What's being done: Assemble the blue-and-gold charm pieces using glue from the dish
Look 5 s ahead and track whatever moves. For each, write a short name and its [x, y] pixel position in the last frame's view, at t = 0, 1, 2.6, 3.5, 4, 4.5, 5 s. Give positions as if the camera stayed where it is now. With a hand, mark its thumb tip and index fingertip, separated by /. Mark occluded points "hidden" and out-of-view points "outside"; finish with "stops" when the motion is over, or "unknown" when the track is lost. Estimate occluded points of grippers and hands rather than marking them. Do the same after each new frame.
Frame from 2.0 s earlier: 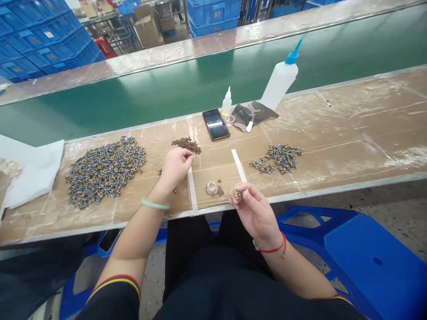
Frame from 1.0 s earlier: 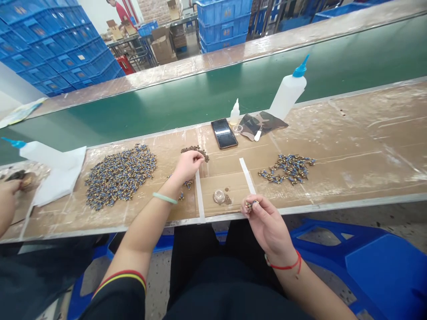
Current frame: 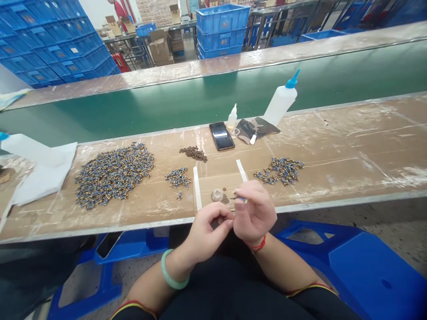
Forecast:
blue-and-gold charm piece: [238, 197] [242, 179] [245, 177] [236, 198] [239, 197] stops
left hand: [236, 219]/[233, 225] [221, 196]/[220, 204] [210, 195]/[213, 201] [208, 213]/[210, 213] [212, 216]/[214, 217] stops
right hand: [240, 197]/[235, 193] [247, 173]/[241, 175] [247, 177]/[243, 175] [237, 198]/[234, 200] stops

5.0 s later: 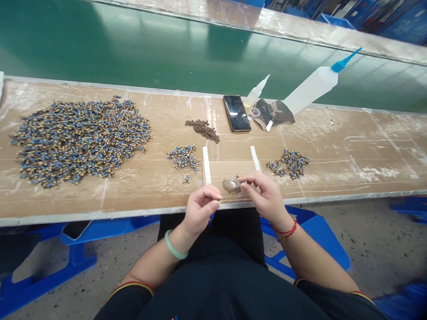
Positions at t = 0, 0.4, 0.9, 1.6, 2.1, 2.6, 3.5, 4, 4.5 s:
blue-and-gold charm piece: [240, 182] [241, 181] [237, 201] [242, 213] [241, 211] [242, 208] [243, 203] [242, 187] [242, 186]
small bronze part: [220, 201] [219, 199] [227, 200] [235, 211] [234, 210] [233, 207] hidden hidden hidden
left hand: [220, 203]/[218, 203] [219, 200]/[218, 200] [226, 204]/[223, 202] [236, 215]/[232, 211] [234, 212]/[234, 210] [227, 216]/[236, 206] [230, 215]/[241, 205] [239, 212]/[234, 190] [244, 218]/[235, 184]
right hand: [241, 183]/[237, 184] [242, 183]/[238, 183] [245, 203]/[237, 200] [242, 217]/[244, 212] [240, 215]/[242, 210] [245, 212]/[242, 209] [244, 206]/[239, 205] [243, 197]/[242, 192] unknown

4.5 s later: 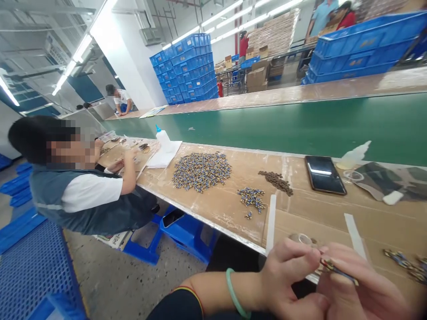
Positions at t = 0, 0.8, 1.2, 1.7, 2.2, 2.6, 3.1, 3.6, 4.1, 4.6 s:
blue-and-gold charm piece: [337, 270] [324, 258] [328, 265] [350, 267] outside hidden hidden hidden hidden hidden
blue-and-gold charm piece: [249, 215] [249, 215] [249, 215] [249, 215] [242, 214] [287, 259] [294, 263] [304, 270] [357, 289] [364, 291]
left hand: outside/[320, 256] [301, 297]/[292, 241] [303, 305]/[300, 244] [314, 305]/[325, 254] [239, 213]/[239, 215] [269, 248]/[273, 251] [291, 257]/[280, 263] [299, 257]/[286, 263] [231, 197]/[233, 199] [264, 186]/[266, 188]

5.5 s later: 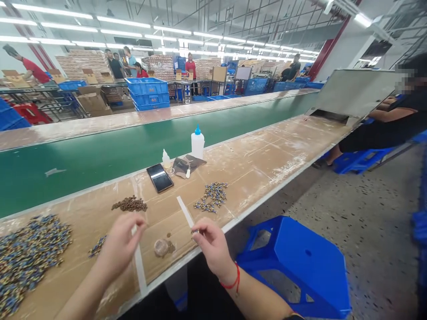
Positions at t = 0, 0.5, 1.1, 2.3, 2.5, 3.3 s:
blue-and-gold charm piece: [195, 232] [188, 227] [188, 224] [202, 206] [201, 211] [229, 240]
left hand: [148, 228]/[145, 236] [183, 262]/[187, 273] [189, 264]/[195, 272] [129, 247]/[130, 262] [115, 239]/[117, 264] [72, 296]/[66, 318]
right hand: [192, 233]/[188, 232] [188, 229]/[183, 226] [188, 224]/[184, 223] [212, 201]/[211, 199] [209, 206]/[207, 203] [229, 236]/[227, 234]

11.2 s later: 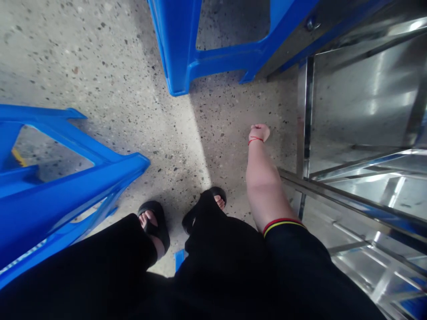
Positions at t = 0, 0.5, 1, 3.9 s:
right hand: [253, 122]/[256, 123] [243, 114]/[246, 130] [178, 152]/[173, 162] [249, 95]/[253, 95]

